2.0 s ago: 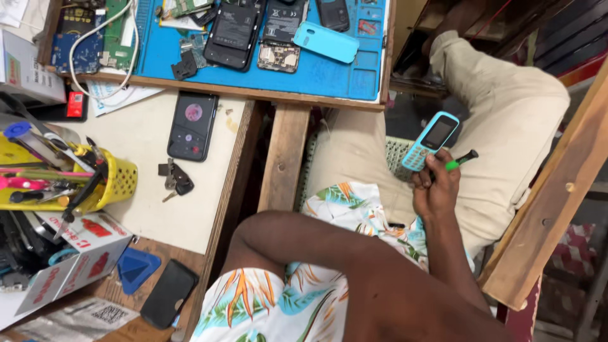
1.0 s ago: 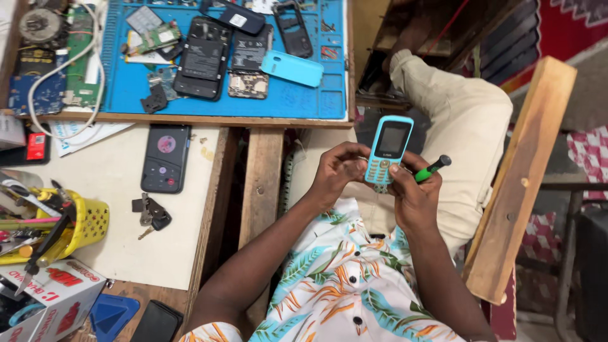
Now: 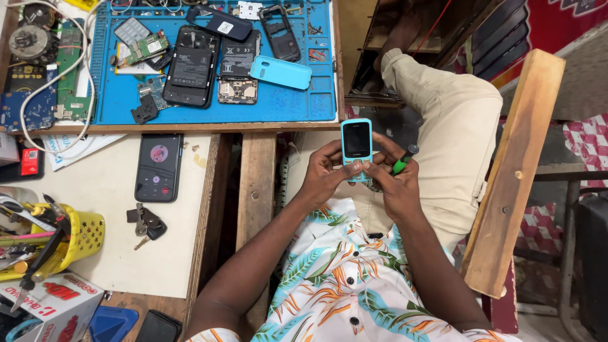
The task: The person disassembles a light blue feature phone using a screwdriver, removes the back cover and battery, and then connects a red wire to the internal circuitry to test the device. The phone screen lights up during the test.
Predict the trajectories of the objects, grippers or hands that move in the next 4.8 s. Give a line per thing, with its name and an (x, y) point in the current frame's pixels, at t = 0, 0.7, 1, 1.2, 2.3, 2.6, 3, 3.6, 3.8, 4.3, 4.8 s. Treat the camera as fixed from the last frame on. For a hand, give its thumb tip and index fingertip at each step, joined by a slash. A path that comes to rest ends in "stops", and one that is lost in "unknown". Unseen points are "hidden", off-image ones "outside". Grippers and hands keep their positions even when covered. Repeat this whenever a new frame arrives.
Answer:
green and black screwdriver: (403, 162) (402, 163) (402, 165) (402, 166) (406, 160) (405, 161) (405, 162) (401, 160) (404, 158) (340, 210) (190, 237)
left hand: (358, 165)/(359, 145) (362, 162)/(363, 148) (363, 161)/(364, 148) (364, 161)/(365, 146) (360, 162)/(362, 141) (358, 160)/(360, 140) (363, 156)/(351, 122) (362, 156)/(341, 114) (363, 155)/(342, 114) (362, 160)/(339, 120) (364, 164)/(343, 121)
right hand: (367, 166)/(372, 137) (368, 164)/(377, 143) (368, 164)/(377, 146) (366, 163)/(375, 148) (372, 155)/(380, 153) (372, 154)/(377, 153) (374, 154)/(377, 151) (371, 156)/(374, 150) (372, 154)/(376, 149) (334, 202)/(306, 186) (208, 229)/(180, 222)

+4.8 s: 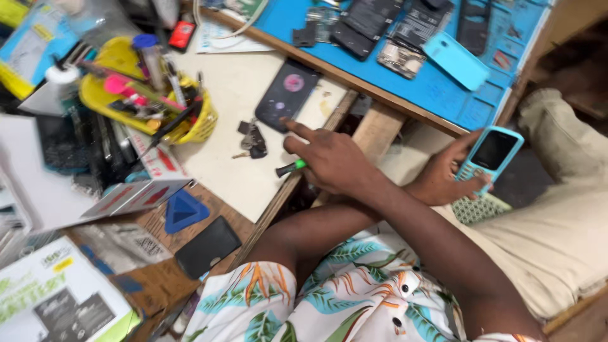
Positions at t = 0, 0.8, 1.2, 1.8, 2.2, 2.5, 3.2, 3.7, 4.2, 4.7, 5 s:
light blue feature phone: (487, 160) (488, 140) (495, 146) (482, 141) (483, 143) (485, 144) (485, 144) (487, 146) (482, 148) (481, 146) (487, 150)
green and black screwdriver: (294, 167) (285, 160) (294, 158) (287, 161) (287, 161) (288, 163) (288, 161) (294, 164) (592, 214) (535, 178) (534, 175)
left hand: (485, 183)/(484, 130) (492, 161)/(485, 112) (494, 165)/(489, 114) (485, 159)/(478, 110) (487, 160)/(480, 111) (486, 162)/(478, 112) (486, 163)/(479, 113) (487, 167)/(480, 116) (483, 167)/(478, 118) (486, 165)/(478, 115) (492, 168)/(483, 117)
right hand: (310, 169)/(293, 149) (301, 150)/(289, 137) (307, 150)/(296, 134) (303, 151)/(288, 137) (303, 152)/(290, 138) (300, 151)/(292, 138) (289, 148)/(289, 135) (301, 152)/(295, 141) (543, 187)/(555, 185) (508, 169)/(511, 164) (511, 160)/(507, 159)

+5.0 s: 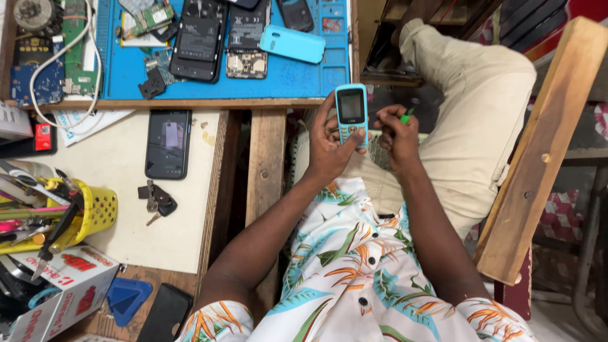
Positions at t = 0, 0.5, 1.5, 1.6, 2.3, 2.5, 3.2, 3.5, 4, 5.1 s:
light blue feature phone: (352, 117) (351, 121) hidden hidden (42, 33) (22, 34) (122, 135) (145, 149) (178, 155) (238, 137)
green and black screwdriver: (407, 117) (363, 73) (401, 105) (398, 104) (403, 109) (417, 111) hidden hidden hidden (561, 200)
wooden tray with blue repair mat and phone parts: (186, 14) (174, 14) (193, 38) (187, 35) (223, 51) (223, 55) (314, 125) (322, 133) (326, 137) (348, 146)
right hand: (384, 113)/(382, 113) (340, 72)/(345, 82) (375, 102)/(376, 92) (373, 103)/(374, 94) (378, 108)/(377, 99) (392, 115)/(391, 104) (497, 182)/(496, 179) (509, 190)/(509, 186) (532, 196)/(531, 191) (524, 206)/(523, 187)

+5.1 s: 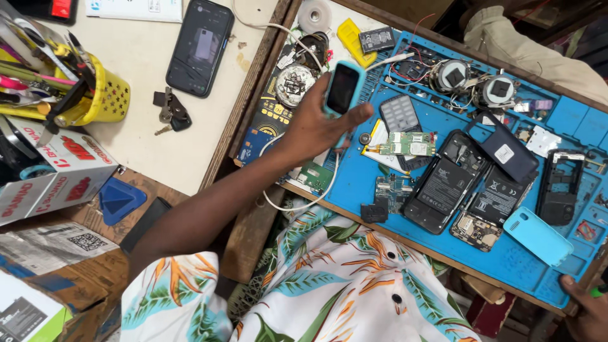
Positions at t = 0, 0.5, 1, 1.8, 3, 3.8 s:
light blue feature phone: (341, 100) (377, 77) (382, 105) (371, 91) (370, 88) (333, 90)
green and black screwdriver: (597, 291) (596, 293) (576, 263) (531, 195) (425, 177) hidden
wooden tray with blue repair mat and phone parts: (429, 152) (431, 156) (461, 152) stops
left hand: (370, 109)/(346, 83) (381, 101)/(377, 64) (385, 122)/(388, 94) (378, 107)/(377, 75) (377, 106)/(367, 56) (336, 103)/(342, 67)
right hand: (555, 279)/(563, 262) (553, 283)/(553, 268) outside (504, 186)/(501, 187) (404, 189)/(430, 195) (382, 193)/(394, 190)

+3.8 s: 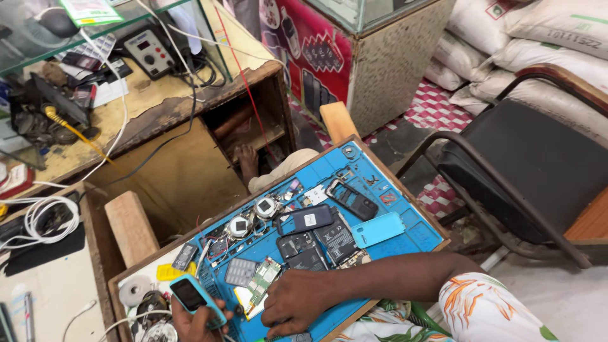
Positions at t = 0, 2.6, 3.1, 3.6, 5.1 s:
light blue feature phone: (198, 302) hidden hidden (208, 281) (227, 299)

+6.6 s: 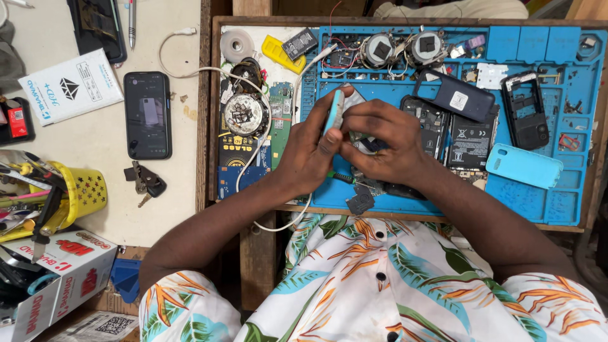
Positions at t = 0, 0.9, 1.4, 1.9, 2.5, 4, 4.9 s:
light blue feature phone: (333, 119) (365, 160) (328, 121) (318, 131) (312, 126) (301, 123) (344, 138)
white and green phone battery: hidden hidden (384, 135) (430, 165) hidden (398, 268) (391, 157)
left hand: (335, 134)/(343, 90) (379, 181)/(375, 137) (361, 149)/(339, 93) (339, 143)/(324, 107) (336, 140)/(318, 104) (291, 101)/(329, 97) (328, 107)/(371, 124)
right hand: (341, 145)/(344, 126) (388, 102)/(346, 125) (394, 93)/(371, 108) (423, 110)/(411, 143) (439, 311)/(430, 302) (362, 270)/(359, 222) (401, 168)/(387, 155)

